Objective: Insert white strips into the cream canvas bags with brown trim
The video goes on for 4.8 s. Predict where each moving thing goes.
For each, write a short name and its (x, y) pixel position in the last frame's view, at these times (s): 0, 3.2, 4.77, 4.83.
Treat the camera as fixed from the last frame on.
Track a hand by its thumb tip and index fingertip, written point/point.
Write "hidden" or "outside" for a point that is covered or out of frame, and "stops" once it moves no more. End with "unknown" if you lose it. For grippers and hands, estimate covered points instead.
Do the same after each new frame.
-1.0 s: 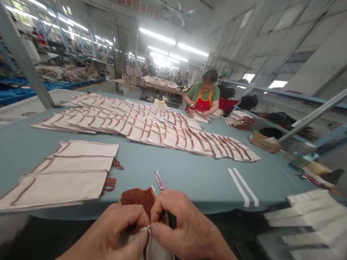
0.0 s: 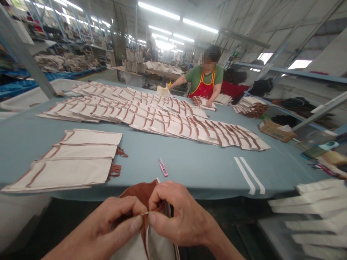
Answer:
cream canvas bag with brown trim: (149, 227) (125, 254) stops
left hand: (141, 217)/(136, 232) (123, 246)/outside unknown
right hand: (150, 219)/(157, 219) (144, 243)/(139, 249) outside/(152, 246) outside/(149, 247)

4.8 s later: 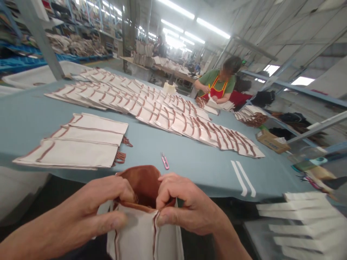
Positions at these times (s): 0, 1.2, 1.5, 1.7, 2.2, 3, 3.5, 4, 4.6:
cream canvas bag with brown trim: (142, 220) (146, 223) (141, 222) (140, 224) (134, 232) (133, 230) (140, 226) (132, 240) (136, 237)
right hand: (146, 226)/(160, 220) (143, 216)/(155, 209) (141, 212)/(154, 211) (141, 215)/(149, 211) (135, 210)/(140, 223) (138, 210)/(142, 220) (150, 201)/(151, 216) (143, 212)/(141, 218) (141, 206)/(143, 215)

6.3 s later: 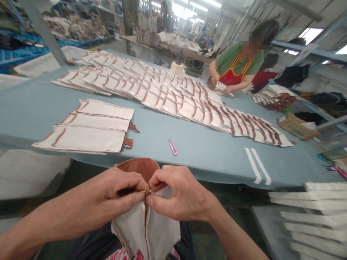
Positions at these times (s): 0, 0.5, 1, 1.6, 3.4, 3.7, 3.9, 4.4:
cream canvas bag with brown trim: (145, 212) (143, 208) (143, 219) (155, 214) (146, 201) (158, 204) (160, 207) (172, 206)
left hand: (143, 193)/(140, 208) (135, 188)/(128, 202) (142, 189)/(142, 203) (150, 191)/(156, 203) (172, 222)/(162, 240) (190, 239)/(183, 247) (182, 243)/(171, 259) (159, 205)/(149, 200)
right hand: (148, 198)/(152, 196) (147, 194)/(150, 195) (153, 198)/(161, 199) (155, 204)/(167, 199) (176, 215)/(175, 228) unknown

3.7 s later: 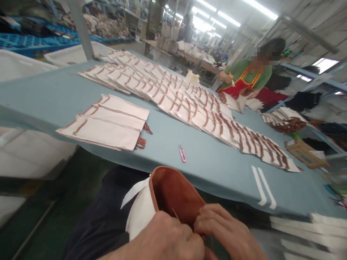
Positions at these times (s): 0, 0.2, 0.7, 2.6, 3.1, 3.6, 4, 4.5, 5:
cream canvas bag with brown trim: (165, 208) (172, 211) (197, 214) (184, 213) (184, 210) (183, 213) (177, 213) (172, 215) (173, 218)
left hand: (197, 251)/(189, 257) (191, 253)/outside (185, 210)/(169, 203) (181, 198)/(166, 214) unknown

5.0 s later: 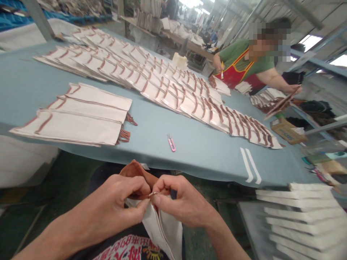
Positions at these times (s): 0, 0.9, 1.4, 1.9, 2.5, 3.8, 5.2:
cream canvas bag with brown trim: (156, 213) (163, 216) (162, 216) (162, 219) (160, 215) (157, 223) (154, 214)
left hand: (142, 197)/(139, 208) (149, 197)/(150, 216) (154, 200)/(153, 223) (148, 202)/(143, 224) (146, 192)/(147, 205) (154, 209)/(155, 222) (146, 196)/(148, 208)
right hand: (153, 202)/(154, 203) (148, 210)/(160, 207) (155, 207)/(161, 207) (154, 206)/(161, 208) (158, 197)/(157, 203) (159, 218)/(170, 215) (157, 201)/(161, 208)

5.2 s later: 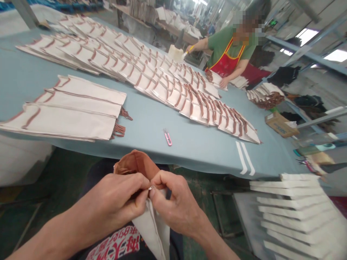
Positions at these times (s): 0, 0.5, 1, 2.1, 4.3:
right hand: (152, 193)/(156, 199) (149, 202)/(152, 200) (151, 199)/(152, 200) (156, 202)/(154, 211) (228, 158)/(228, 157)

